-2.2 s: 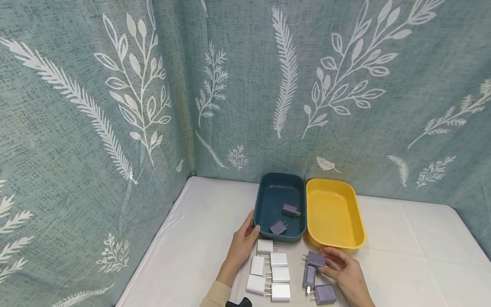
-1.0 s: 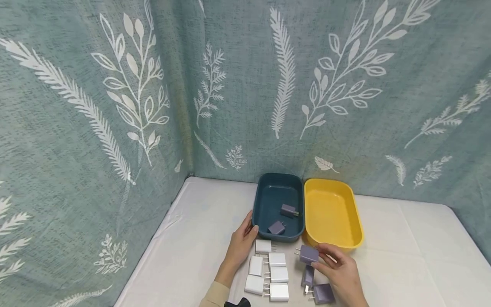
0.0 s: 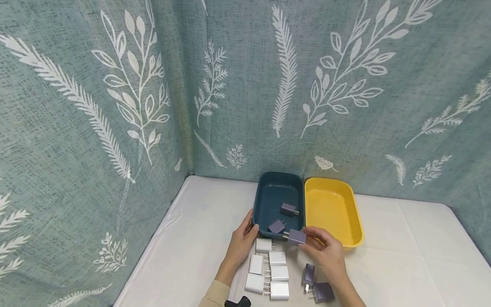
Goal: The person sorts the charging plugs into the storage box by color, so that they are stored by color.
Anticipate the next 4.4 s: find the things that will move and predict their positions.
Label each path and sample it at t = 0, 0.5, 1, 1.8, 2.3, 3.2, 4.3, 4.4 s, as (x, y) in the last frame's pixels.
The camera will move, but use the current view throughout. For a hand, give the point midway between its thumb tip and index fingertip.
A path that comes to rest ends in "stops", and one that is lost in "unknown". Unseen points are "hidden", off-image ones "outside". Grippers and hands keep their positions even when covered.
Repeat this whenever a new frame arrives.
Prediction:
purple charging plug: (297, 236) (295, 230) (295, 226) (289, 215) (281, 212) (279, 202) (276, 212) (276, 212)
right hand: (291, 234) (289, 227) (289, 223) (283, 213) (275, 210) (272, 201) (269, 194) (270, 194)

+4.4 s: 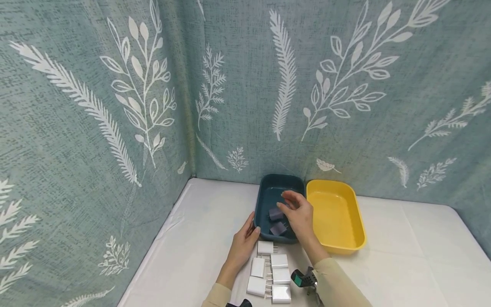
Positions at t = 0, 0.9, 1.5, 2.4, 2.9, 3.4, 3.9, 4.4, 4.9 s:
right hand: (270, 196) (273, 201) (276, 203) (281, 212) (283, 217) (288, 223) (290, 230) (295, 237) (297, 243)

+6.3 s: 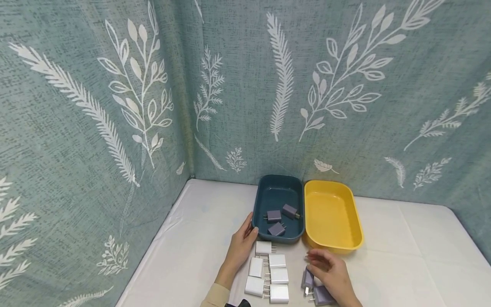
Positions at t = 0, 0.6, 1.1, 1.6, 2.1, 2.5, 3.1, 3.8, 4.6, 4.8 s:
purple charging plug: (308, 278) (308, 278) (308, 278) (308, 277) (308, 277) (308, 275) (306, 271) (305, 267) (297, 262) (295, 261)
right hand: (296, 256) (295, 258) (293, 263) (294, 270) (297, 270) (297, 268) (296, 266) (294, 260) (287, 257) (284, 255)

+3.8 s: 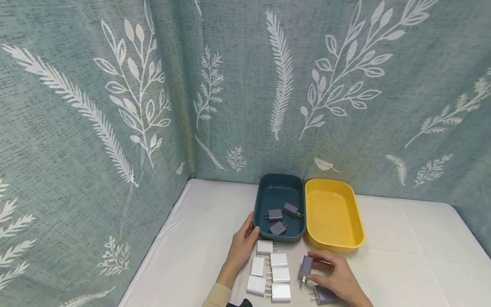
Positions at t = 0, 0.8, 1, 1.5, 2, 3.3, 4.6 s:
purple charging plug: (306, 266) (299, 261) (296, 260) (291, 254) (289, 251) (293, 231) (295, 220)
right hand: (295, 260) (288, 256) (285, 255) (282, 249) (280, 246) (284, 227) (286, 217)

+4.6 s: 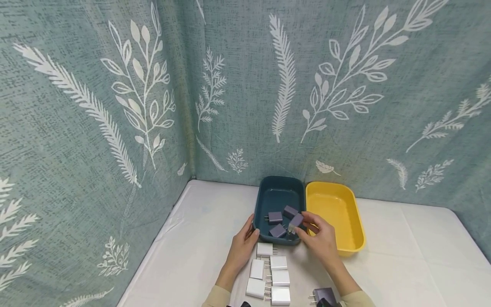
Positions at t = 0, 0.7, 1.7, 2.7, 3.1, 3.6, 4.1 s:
right hand: (287, 219) (288, 215) (291, 219) (291, 228) (292, 232) (294, 237) (295, 243)

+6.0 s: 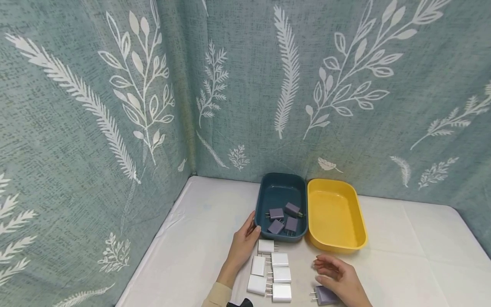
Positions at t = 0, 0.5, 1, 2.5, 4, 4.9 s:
purple charging plug: (326, 295) (326, 295) (326, 295) (327, 284) (324, 271) (309, 266)
right hand: (303, 261) (302, 269) (302, 278) (311, 275) (313, 263) (300, 259)

